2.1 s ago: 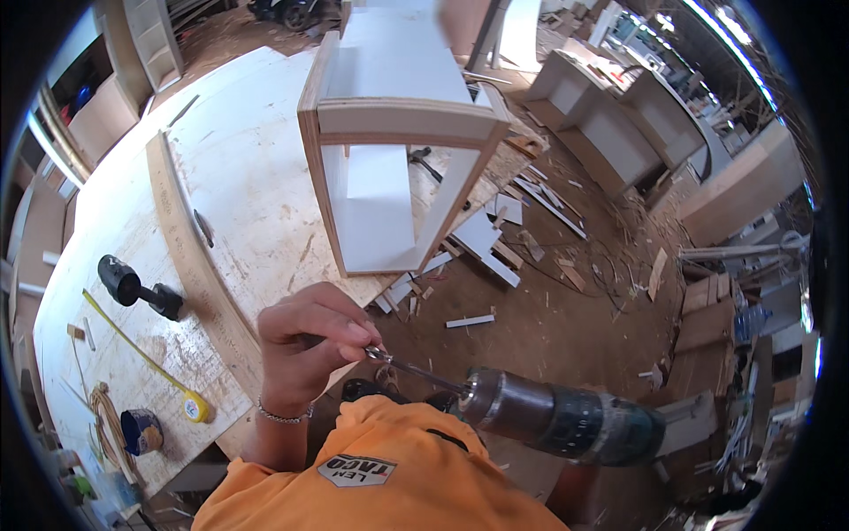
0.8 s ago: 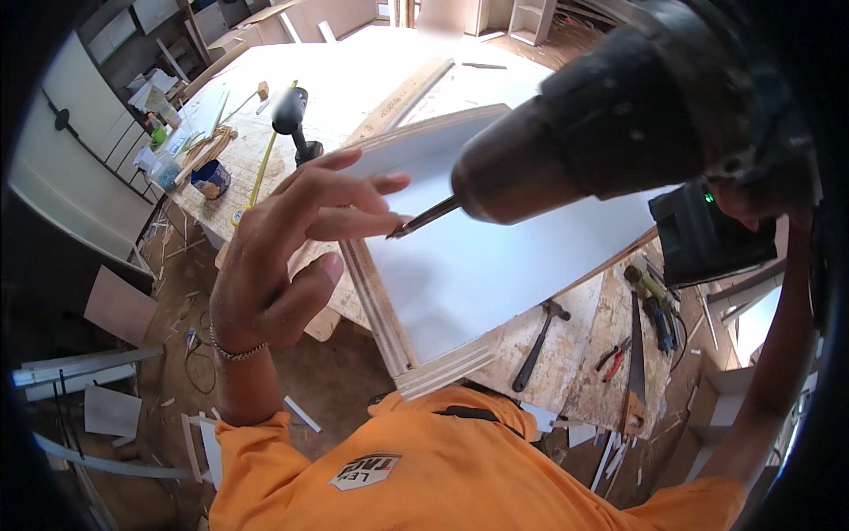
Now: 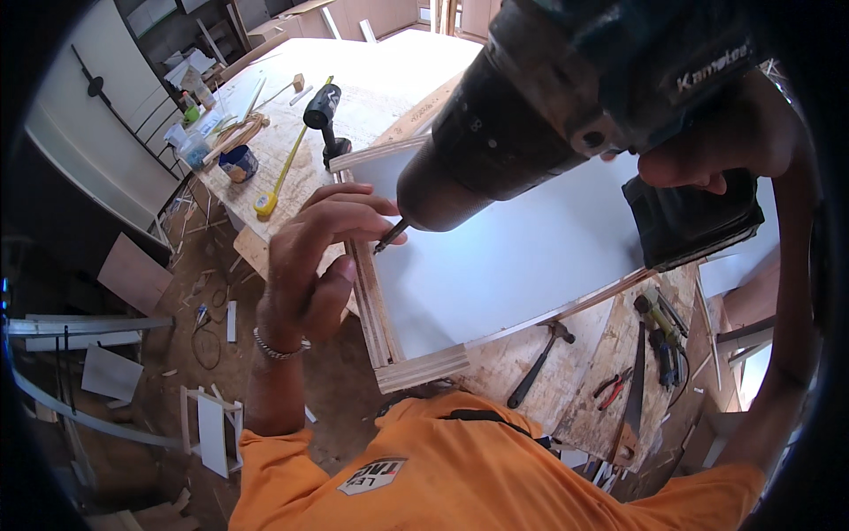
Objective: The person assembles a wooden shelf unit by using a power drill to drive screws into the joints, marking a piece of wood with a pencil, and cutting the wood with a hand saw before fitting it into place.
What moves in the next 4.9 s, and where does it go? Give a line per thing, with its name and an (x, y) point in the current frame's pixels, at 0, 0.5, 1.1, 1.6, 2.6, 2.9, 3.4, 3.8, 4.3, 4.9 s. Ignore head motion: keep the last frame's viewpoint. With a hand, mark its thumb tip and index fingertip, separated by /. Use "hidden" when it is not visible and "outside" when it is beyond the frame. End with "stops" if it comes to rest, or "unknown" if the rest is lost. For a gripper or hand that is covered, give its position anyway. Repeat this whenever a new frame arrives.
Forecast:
teal cordless drill: (610, 80) (595, 75) (692, 92) (693, 85) (658, 117) (675, 110) (725, 84) (735, 76) (726, 77) (722, 75)
white plywood shelf unit: (497, 259) (499, 256) (450, 256) (425, 281) (488, 267) (456, 256) (430, 279) (443, 277) (451, 275) (463, 276)
small screw: (378, 250) (376, 249) (434, 236) (419, 241) (384, 255) hidden hidden hidden hidden hidden
left hand: (347, 258)/(374, 223) (358, 249)/(386, 224) (362, 258)/(390, 213) (369, 253)/(386, 216) (350, 260)/(392, 221) (367, 264)/(348, 157) (379, 262)/(372, 178) (375, 261)/(387, 180) stops
right hand: (618, 157)/(588, 97) (618, 157)/(579, 90) (696, 192)/(666, 145) (702, 173)/(667, 137) (659, 196)/(621, 132) (679, 202)/(637, 123) (749, 152)/(698, 124) (761, 167)/(706, 102) (745, 164)/(697, 106) (718, 169)/(689, 129)

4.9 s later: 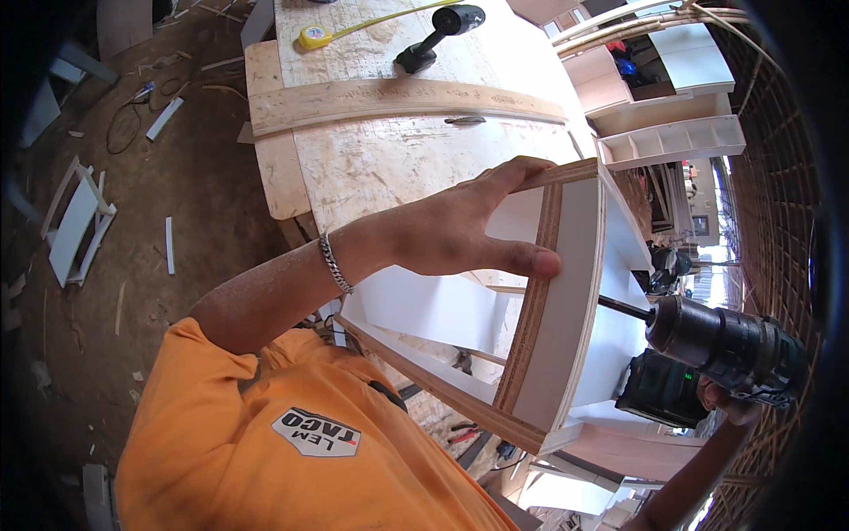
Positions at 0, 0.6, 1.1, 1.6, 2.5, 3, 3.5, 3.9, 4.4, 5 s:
teal cordless drill: (743, 358) (744, 360) (646, 496) (539, 471) (508, 459) (500, 465) (493, 464) (507, 472) stops
white plywood shelf unit: (511, 308) (516, 297) (572, 330) (577, 358) (582, 379) (551, 311) (533, 306) (532, 303) (525, 338) (523, 340)
left hand: (550, 280)/(538, 172) (545, 248)/(529, 164) (508, 262)/(575, 275) (516, 239)/(631, 232) (532, 426)/(525, 260) (590, 167)/(573, 136) (584, 133)/(553, 102) (561, 188)/(565, 167) (580, 229)/(585, 220) (583, 207)/(583, 214)
right hand: (709, 400)/(708, 361) (691, 408)/(717, 347) (610, 511)/(626, 488) (526, 455)/(516, 459) (506, 444)/(499, 442) (496, 448)/(498, 445) (485, 442)/(488, 446) (473, 471)/(481, 482) (560, 405)/(602, 405) (559, 414)/(587, 420)

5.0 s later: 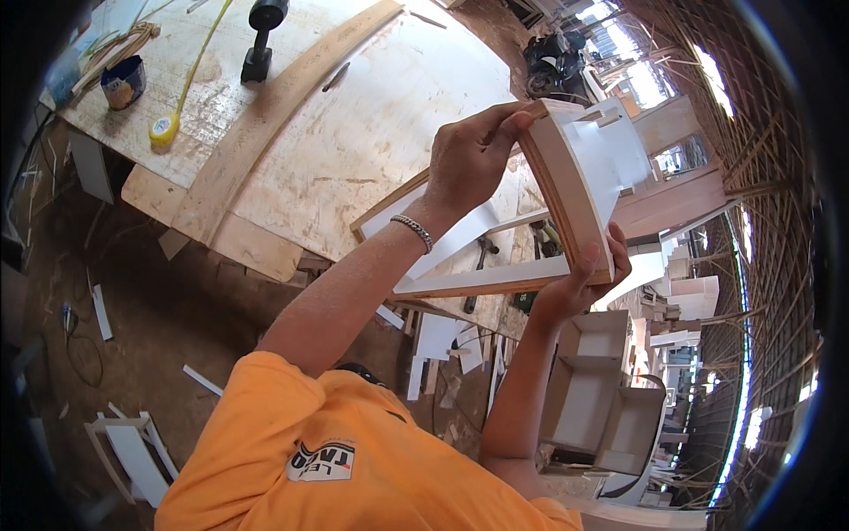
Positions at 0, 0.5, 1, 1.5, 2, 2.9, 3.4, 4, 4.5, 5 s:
white plywood shelf unit: (524, 206) (509, 201) (530, 207) (497, 146) (477, 144) (506, 150) (520, 162) (483, 160) (433, 167) (442, 165)
left hand: (528, 119)/(521, 113) (421, 195)/(411, 182) (511, 177)/(499, 149) (517, 93)/(503, 75) (511, 82)/(496, 70) (505, 76)/(501, 83) (468, 204)/(465, 156) (426, 117)/(459, 102) (344, 85)/(352, 98) (339, 147)/(333, 152)
right hand: (594, 247)/(611, 238) (469, 271)/(508, 259) (631, 231)/(606, 211) (579, 164)/(582, 156) (571, 165)/(568, 145) (577, 180)/(571, 159) (574, 176)/(590, 158) (487, 228)/(484, 225) (395, 226)/(384, 230) (535, 245)/(539, 249)

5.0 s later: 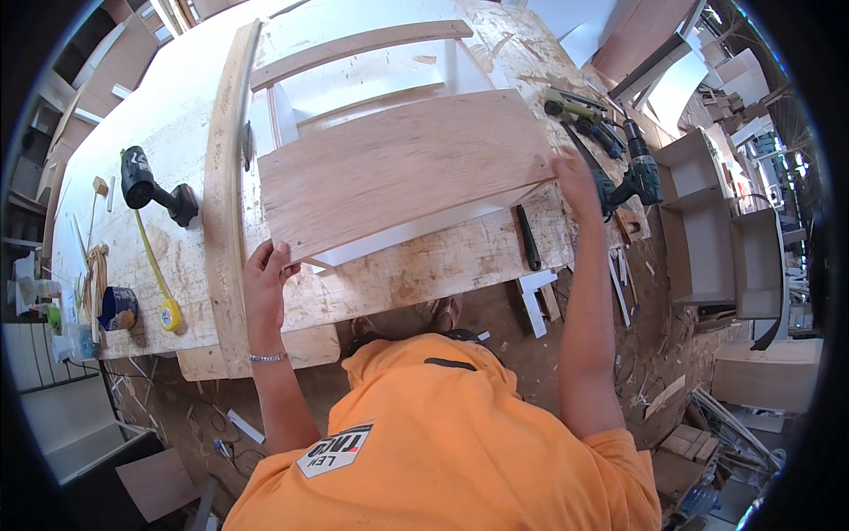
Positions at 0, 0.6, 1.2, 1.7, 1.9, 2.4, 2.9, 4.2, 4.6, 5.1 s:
white plywood shelf unit: (391, 153) (375, 167) (367, 183) (381, 210) (386, 211) (377, 214) (393, 218) (393, 218) (379, 233) (367, 211)
left hand: (278, 241)/(284, 237) (243, 231)/(258, 238) (304, 316)/(306, 315) (425, 503)/(425, 499) (413, 480)/(415, 480) (415, 456)/(411, 451) (422, 469)/(418, 467) (407, 431)/(404, 429) (408, 451)/(407, 448) (406, 449)/(405, 448)
right hand: (558, 155)/(567, 152) (524, 194)/(524, 191) (498, 175)/(505, 169) (500, 180)/(493, 175) (512, 176)/(501, 168) (509, 198)/(498, 188) (516, 276)/(515, 273) (516, 336)/(514, 338) (461, 234)/(469, 193) (469, 247)/(468, 210)

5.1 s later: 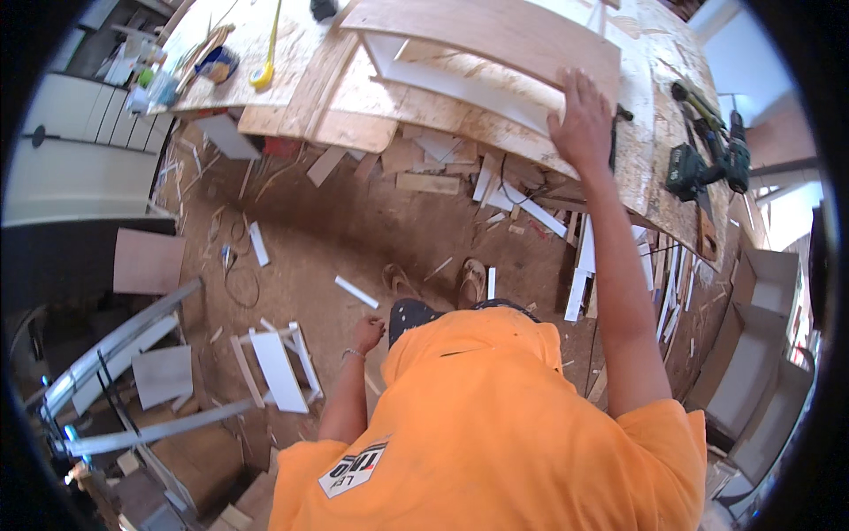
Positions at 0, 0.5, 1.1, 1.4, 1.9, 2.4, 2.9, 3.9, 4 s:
white plywood shelf unit: (484, 46) (497, 45) (497, 45) (497, 45) (499, 42) (518, 40) (483, 42) (500, 29) (500, 29)
left hand: (382, 319)/(382, 320) (366, 303)/(365, 303) (362, 211)/(366, 212) (382, 235)/(384, 235) (283, 114)/(288, 112) (375, 26)/(377, 36) (350, 5)/(350, 13) (668, 294)/(679, 292) (671, 288)/(683, 286)
right hand: (557, 108)/(569, 70) (505, 261)/(511, 252) (598, 154)/(626, 130) (605, 134)/(612, 113) (616, 149)/(625, 129) (602, 136)/(631, 120) (589, 143)/(620, 132) (606, 315)/(603, 314) (608, 310)/(605, 309)

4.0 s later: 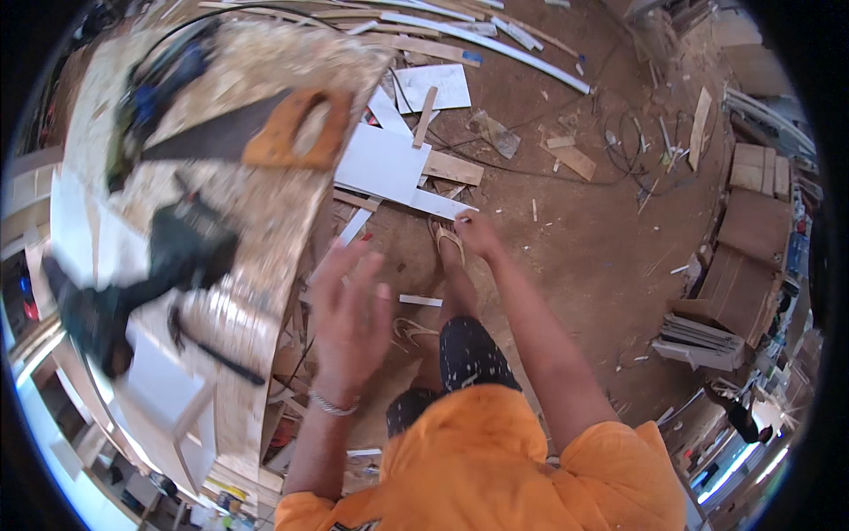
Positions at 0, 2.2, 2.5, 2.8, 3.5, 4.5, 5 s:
short plywood strip: hidden outside (222, 510) (188, 476) stops
green and white pen: hidden hidden hidden (254, 487) (250, 506) (241, 474) (208, 473)
left hand: (380, 288)/(378, 256) outside (223, 509)/(217, 503) (194, 474)/(188, 466) stops
right hand: (455, 220)/(455, 215) outside outside (257, 492)/(250, 483) (239, 503)/(235, 495) (233, 475)/(231, 471) (204, 479)/(202, 476)

